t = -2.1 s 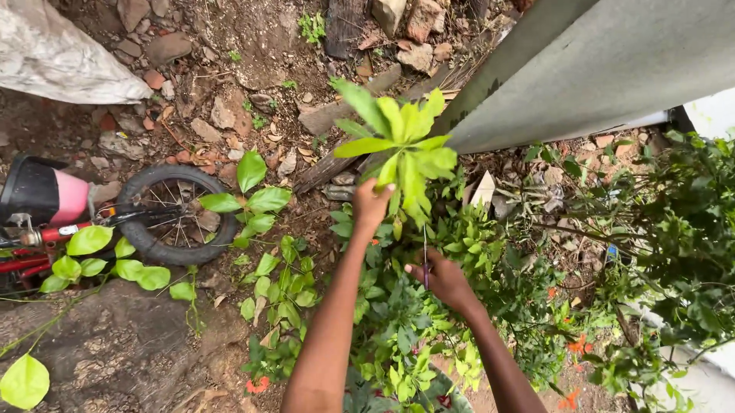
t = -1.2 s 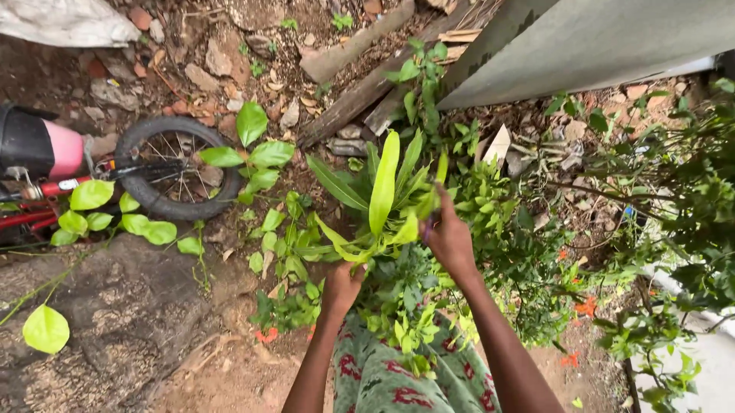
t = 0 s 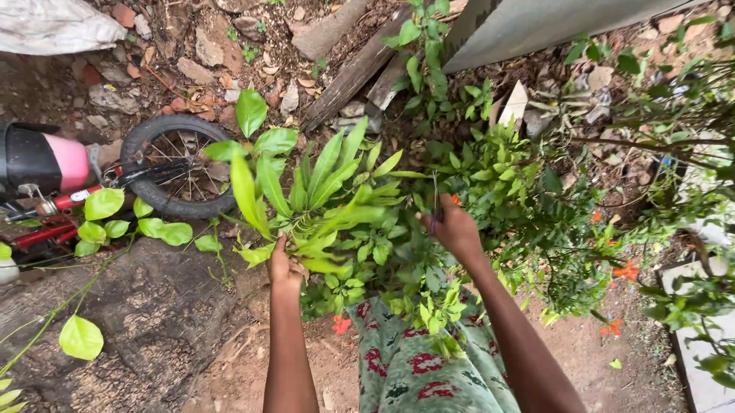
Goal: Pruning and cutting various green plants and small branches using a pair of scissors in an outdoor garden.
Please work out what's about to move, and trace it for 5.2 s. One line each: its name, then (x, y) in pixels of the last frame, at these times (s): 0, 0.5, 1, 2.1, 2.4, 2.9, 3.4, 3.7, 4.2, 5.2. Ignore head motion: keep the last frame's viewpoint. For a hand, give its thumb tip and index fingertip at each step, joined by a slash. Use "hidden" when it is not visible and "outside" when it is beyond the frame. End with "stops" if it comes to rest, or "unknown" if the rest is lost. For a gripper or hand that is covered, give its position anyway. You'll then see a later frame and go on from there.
purple-handled scissors: (435, 209) (377, 221) (370, 204) (390, 199) (396, 198) hidden hidden hidden (388, 205) hidden
mango sapling with long light-green leaves: (301, 224) (304, 223) (301, 224) (308, 243) (293, 238) stops
left hand: (281, 233)/(290, 238) (293, 234)/(298, 233) (290, 235)/(301, 240) (289, 261)/(293, 254) (279, 252)/(289, 254) (279, 252)/(291, 254) (276, 252)/(289, 256) (282, 252)/(296, 254) (279, 260)/(294, 263) (280, 253)/(292, 257)
right hand: (417, 216)/(438, 203) (365, 229)/(386, 213) (373, 210)/(377, 201) (393, 212)/(399, 207) (391, 211)/(398, 209) (383, 232)/(391, 219) (391, 226)/(399, 223) (381, 233)/(379, 222) (383, 220)/(387, 217) (374, 233)/(371, 223)

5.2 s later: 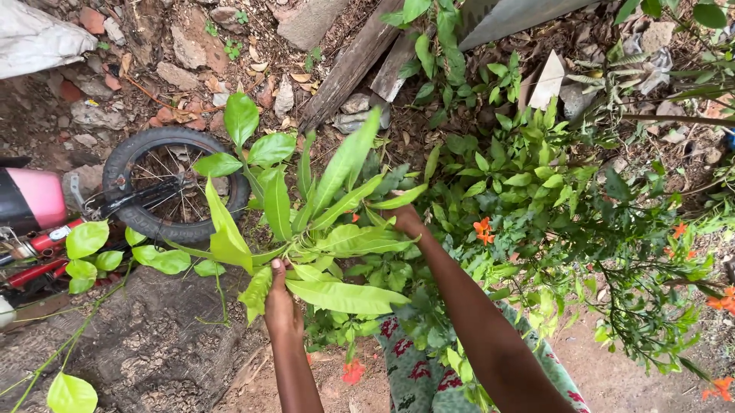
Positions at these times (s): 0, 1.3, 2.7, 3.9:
mango sapling with long light-green leaves: (293, 243) (296, 252) (297, 261) (299, 264)
left hand: (274, 261)/(291, 260) (278, 273)/(290, 272) (277, 282)/(290, 280) (282, 284)/(295, 284)
right hand: (384, 216)/(380, 206) (369, 223)/(366, 213) (385, 225)/(384, 204) (380, 200)/(383, 209)

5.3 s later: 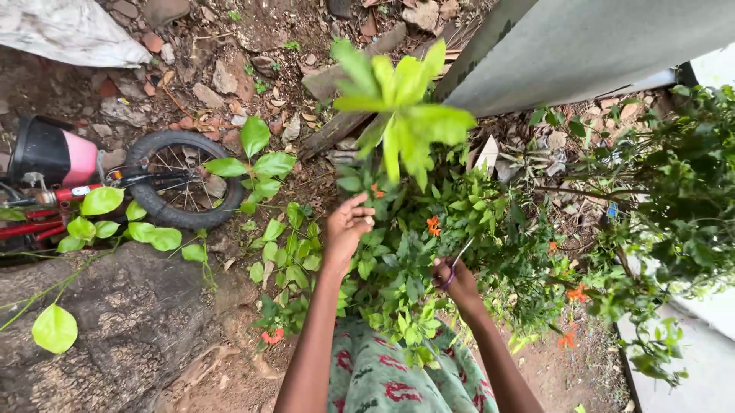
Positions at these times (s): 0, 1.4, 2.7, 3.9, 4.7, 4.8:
purple-handled scissors: (454, 264) (445, 166) (426, 248) (467, 272) (468, 281) (470, 282)
mango sapling with long light-green leaves: (396, 111) (399, 87) (386, 204) (324, 245) (382, 248) (399, 246)
right hand: (437, 261)/(436, 263) (425, 166)/(431, 162) (418, 248)/(421, 245) (450, 272)/(458, 270) (452, 282)/(460, 278) (452, 284)/(462, 281)

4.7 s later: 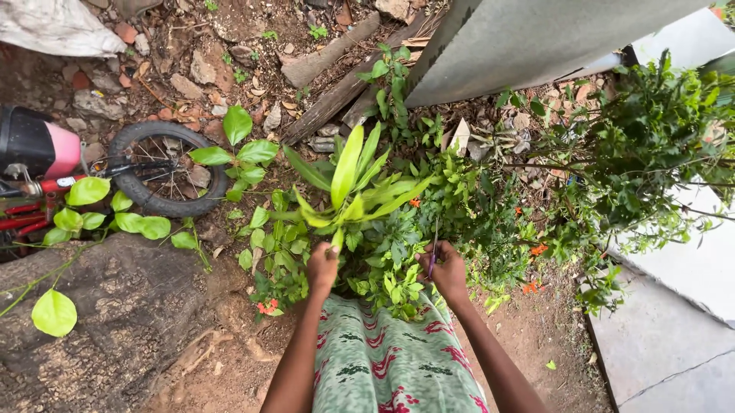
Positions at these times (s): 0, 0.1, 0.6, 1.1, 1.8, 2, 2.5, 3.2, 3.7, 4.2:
purple-handled scissors: (433, 252) (435, 253) (455, 260) (456, 263) (469, 256) (479, 251) (577, 229) (589, 230) (603, 233) (601, 220)
mango sapling with long light-green leaves: (342, 212) (352, 205) (374, 175) (381, 158) (332, 43) stops
left hand: (335, 249)/(331, 251) (347, 242)/(345, 242) (372, 225)/(372, 223) (375, 226)/(377, 225) (377, 233)/(379, 232) (376, 233)/(378, 233) (399, 231)/(401, 230) (472, 247)/(477, 245) (524, 245)/(524, 232) (554, 221)/(548, 217)
right hand: (418, 254)/(427, 252) (419, 256)/(428, 254) (436, 263)/(445, 261) (439, 265)/(448, 261) (452, 261)/(460, 256) (462, 252)/(469, 247) (556, 229)/(565, 223) (575, 226)/(583, 221) (581, 232)/(587, 224) (580, 228)/(581, 218)

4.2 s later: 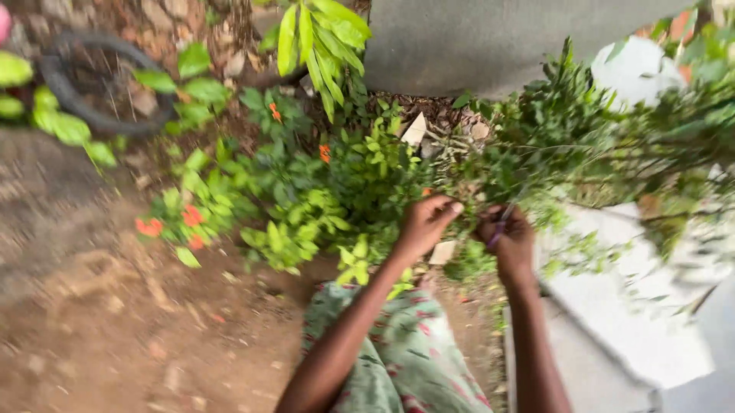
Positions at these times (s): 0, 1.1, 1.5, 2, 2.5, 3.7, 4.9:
purple-handled scissors: (503, 220) (455, 248) (458, 248) (456, 266) (471, 247) (442, 239) (445, 239)
left hand: (459, 210)/(459, 208) (459, 191)/(448, 200) (457, 191)/(449, 200) (445, 182)/(444, 185) (435, 193)/(439, 179) (429, 196)/(425, 185) (434, 188)/(429, 189)
right hand: (482, 224)/(488, 215) (449, 260)/(435, 271) (450, 251)/(444, 270) (446, 283)/(432, 280) (464, 257)/(445, 264) (443, 240)/(425, 260) (441, 236)/(427, 257)

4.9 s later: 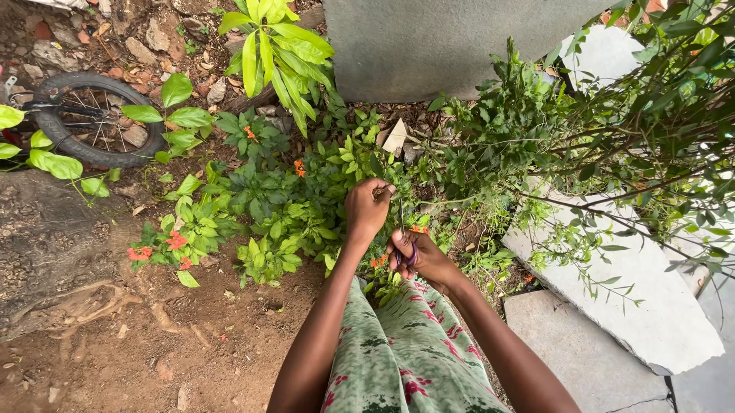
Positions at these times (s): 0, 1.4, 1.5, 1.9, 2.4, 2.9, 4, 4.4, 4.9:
purple-handled scissors: (403, 235) (398, 241) (398, 241) (397, 244) (464, 208) (505, 137) (470, 174) (475, 180) (464, 212)
left hand: (392, 187)/(388, 189) (393, 198)/(387, 196) (389, 201)/(387, 196) (384, 207)/(385, 197) (351, 159)/(360, 170) (457, 134)/(459, 131) (453, 147)/(455, 141) (439, 115)/(439, 128) (454, 139)/(455, 142)
right hand: (396, 232)/(390, 255) (390, 239)/(389, 261) (390, 239)/(391, 261) (387, 252)/(398, 270) (443, 217)/(444, 210) (490, 132)/(495, 139) (456, 170)/(463, 185) (458, 184)/(462, 188) (455, 216)/(459, 214)

